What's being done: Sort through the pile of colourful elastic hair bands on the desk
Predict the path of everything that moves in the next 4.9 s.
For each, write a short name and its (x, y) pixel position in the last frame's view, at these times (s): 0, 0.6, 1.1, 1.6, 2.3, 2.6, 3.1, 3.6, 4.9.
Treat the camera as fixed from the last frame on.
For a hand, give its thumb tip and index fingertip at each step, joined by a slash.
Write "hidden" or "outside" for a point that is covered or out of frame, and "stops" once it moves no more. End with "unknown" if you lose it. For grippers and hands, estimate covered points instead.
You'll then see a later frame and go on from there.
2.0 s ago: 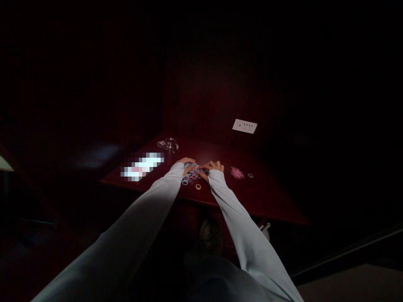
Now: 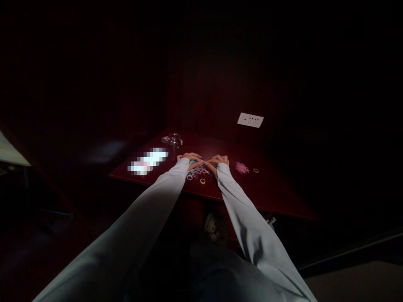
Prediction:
left hand: (201, 162)/(201, 163) (198, 160)/(198, 162) (197, 161)/(198, 158) (198, 164)/(201, 158) (196, 162)/(201, 159) (196, 162)/(201, 159) (196, 160)/(201, 158) (196, 159)/(201, 158) (194, 156)/(199, 156)
right hand: (203, 160)/(203, 163) (226, 158)/(226, 163) (226, 157)/(225, 161) (203, 167)/(203, 166) (203, 171)/(202, 170) (204, 170)/(203, 169) (205, 174)/(202, 170) (206, 174)/(203, 174) (220, 159)/(218, 158)

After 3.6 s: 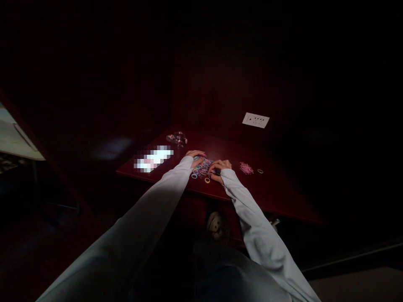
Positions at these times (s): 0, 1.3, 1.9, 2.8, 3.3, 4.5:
right hand: (210, 174)/(208, 173) (225, 159)/(223, 158) (203, 174)/(204, 172) (231, 160)/(231, 161) (235, 159)/(235, 160) (212, 164)/(210, 163)

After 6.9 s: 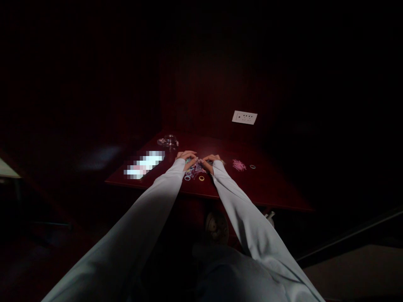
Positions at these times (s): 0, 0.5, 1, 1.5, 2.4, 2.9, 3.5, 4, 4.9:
small pink hair band: hidden hidden (204, 168) (200, 162) (202, 167) (202, 163) (200, 160) (200, 162) hidden
left hand: (196, 159)/(196, 161) (194, 157)/(195, 160) (194, 159)/(196, 161) (197, 162)/(198, 163) (195, 161)/(197, 163) (199, 166)/(197, 168) (195, 160)/(195, 164) (197, 162)/(197, 165) (192, 157)/(194, 157)
right hand: (202, 157)/(202, 161) (224, 156)/(224, 160) (199, 171)/(201, 168) (197, 163)/(198, 166) (200, 170)/(199, 169) (201, 168)/(200, 167) (202, 163)/(200, 160) (199, 163)/(200, 165) (221, 156)/(223, 162)

